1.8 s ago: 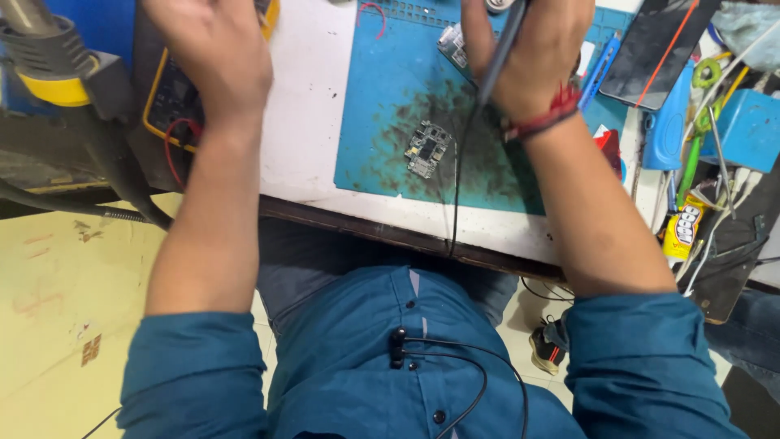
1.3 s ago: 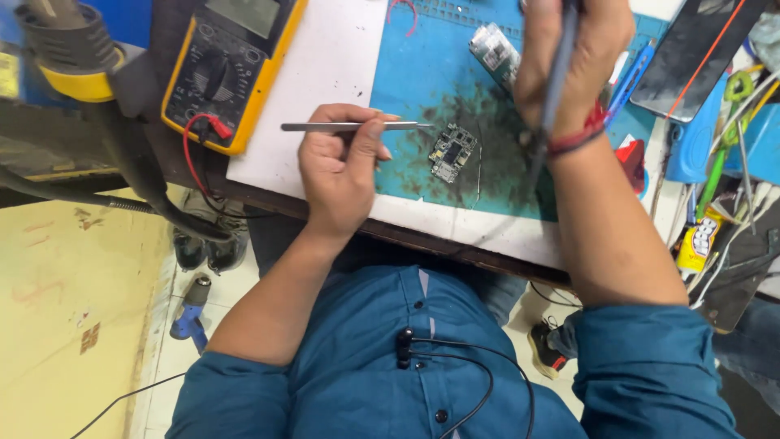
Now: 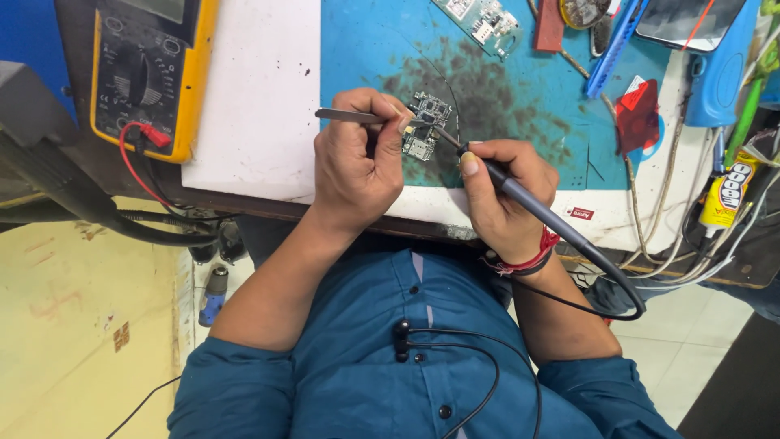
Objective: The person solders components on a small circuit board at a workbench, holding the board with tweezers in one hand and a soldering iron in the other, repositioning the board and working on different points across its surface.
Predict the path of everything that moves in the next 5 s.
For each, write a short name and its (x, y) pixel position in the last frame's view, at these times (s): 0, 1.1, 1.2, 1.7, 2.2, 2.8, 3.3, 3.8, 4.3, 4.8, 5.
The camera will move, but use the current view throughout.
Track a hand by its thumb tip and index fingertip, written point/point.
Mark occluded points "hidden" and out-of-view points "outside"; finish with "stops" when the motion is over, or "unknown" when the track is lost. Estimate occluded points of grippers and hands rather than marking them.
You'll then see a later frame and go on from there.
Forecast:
grey soldering iron: (522, 196) (519, 194) (519, 194) (520, 197) (517, 196) (518, 198) (545, 192) (528, 189) stops
metal tweezers: (369, 118) (370, 119) (368, 119) (367, 117) (366, 117) (366, 118) (373, 129) (386, 135) (387, 137) stops
left hand: (403, 115)/(385, 107) (402, 113)/(386, 107) (401, 113)/(385, 107) (398, 111)/(383, 105) (398, 112)/(382, 105) (398, 113)/(383, 106) (407, 121)/(392, 115) (418, 123)/(401, 120) (419, 126)/(404, 122) stops
right hand: (469, 156)/(477, 149) (467, 152)/(475, 145) (466, 153)/(475, 146) (465, 154)/(474, 147) (465, 156)/(473, 147) (472, 157)/(480, 148) (477, 148)/(492, 134) (467, 149)/(478, 140) stops

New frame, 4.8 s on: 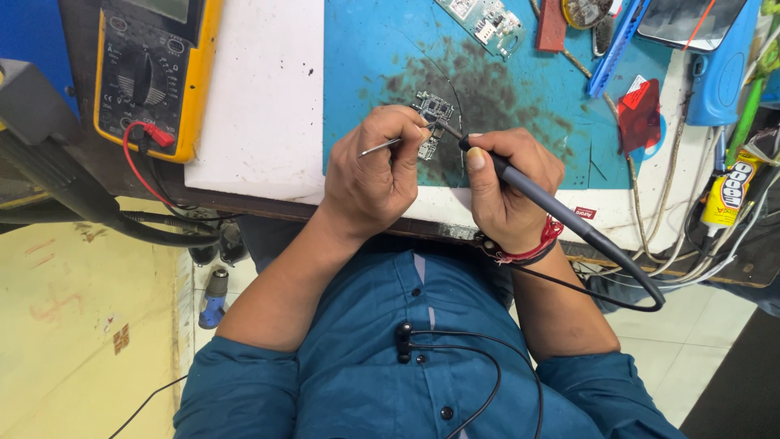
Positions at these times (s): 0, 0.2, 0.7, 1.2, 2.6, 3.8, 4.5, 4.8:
grey soldering iron: (531, 190) (532, 189) (531, 191) (532, 191) (527, 195) (514, 206) stops
metal tweezers: (394, 141) (392, 141) (384, 137) (385, 136) (371, 124) stops
left hand: (422, 128)/(407, 128) (421, 128)/(406, 128) (416, 124)/(401, 123) (418, 123)/(402, 123) (398, 116)/(385, 111) stops
right hand: (472, 146)/(479, 141) (471, 145)/(479, 140) (471, 148)/(476, 143) (470, 146)/(476, 142) (467, 151)/(472, 147) (460, 159)/(465, 154) stops

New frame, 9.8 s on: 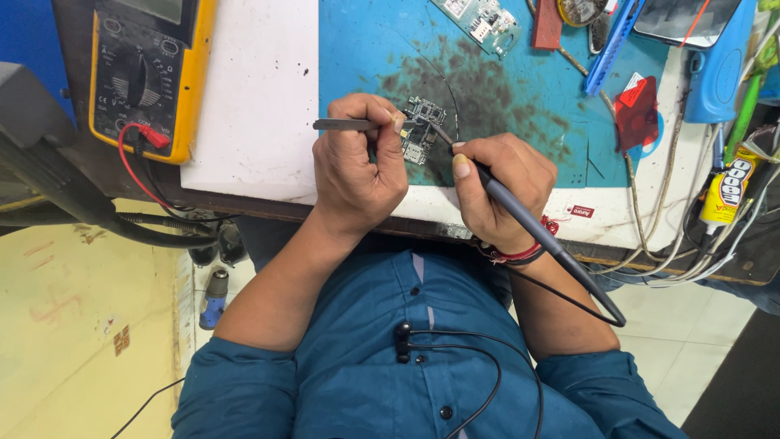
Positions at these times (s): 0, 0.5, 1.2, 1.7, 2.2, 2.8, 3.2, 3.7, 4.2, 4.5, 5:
grey soldering iron: (509, 202) (508, 202) (508, 202) (510, 203) (511, 203) (513, 202) (514, 204) (512, 202) (516, 196) (496, 190) (472, 178)
metal tweezers: (366, 124) (365, 124) (365, 125) (364, 126) (364, 126) (365, 126) (365, 126) (364, 126) (362, 122) (321, 152) (327, 158)
left hand: (394, 115)/(380, 110) (394, 117)/(381, 112) (394, 117)/(381, 112) (394, 117)/(383, 114) (395, 117)/(382, 113) (393, 116)/(382, 113) (393, 116)/(382, 113) (392, 117)/(381, 114) (390, 114)/(377, 109) (356, 126)/(340, 121) (358, 140)/(347, 126)
right hand: (459, 154)/(465, 152) (460, 154)/(465, 152) (460, 154)/(464, 152) (459, 154)/(464, 151) (460, 154)/(466, 153) (461, 155)/(466, 153) (459, 155)/(466, 154) (460, 156)/(463, 155) (467, 149)/(475, 137) (461, 141)/(469, 120) (442, 140)/(451, 104)

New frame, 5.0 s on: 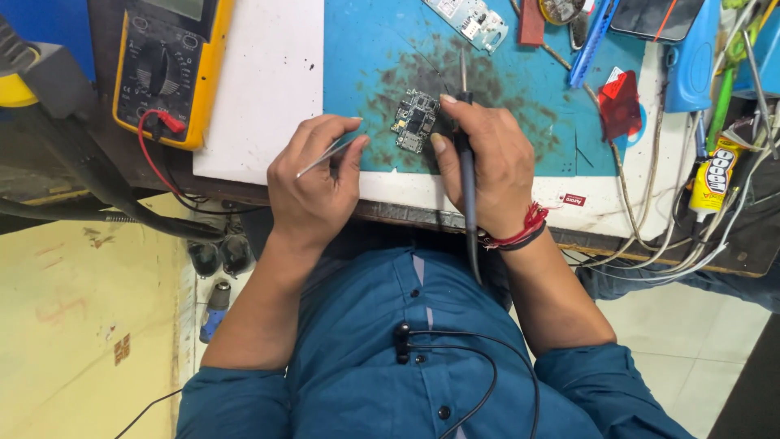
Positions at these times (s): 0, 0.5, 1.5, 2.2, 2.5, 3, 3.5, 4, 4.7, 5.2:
grey soldering iron: (468, 171) (448, 172) (529, 191) (519, 197) stops
metal tweezers: (330, 152) (309, 142) (342, 129) (358, 134) (365, 135) stops
left hand: (360, 136)/(350, 123) (366, 128)/(350, 113) (393, 125)/(390, 114) (402, 129)/(398, 120) stops
right hand: (440, 136)/(447, 100) (432, 145)/(435, 107) (472, 148)/(476, 150) (459, 151)/(466, 156) (456, 152)/(461, 152) stops

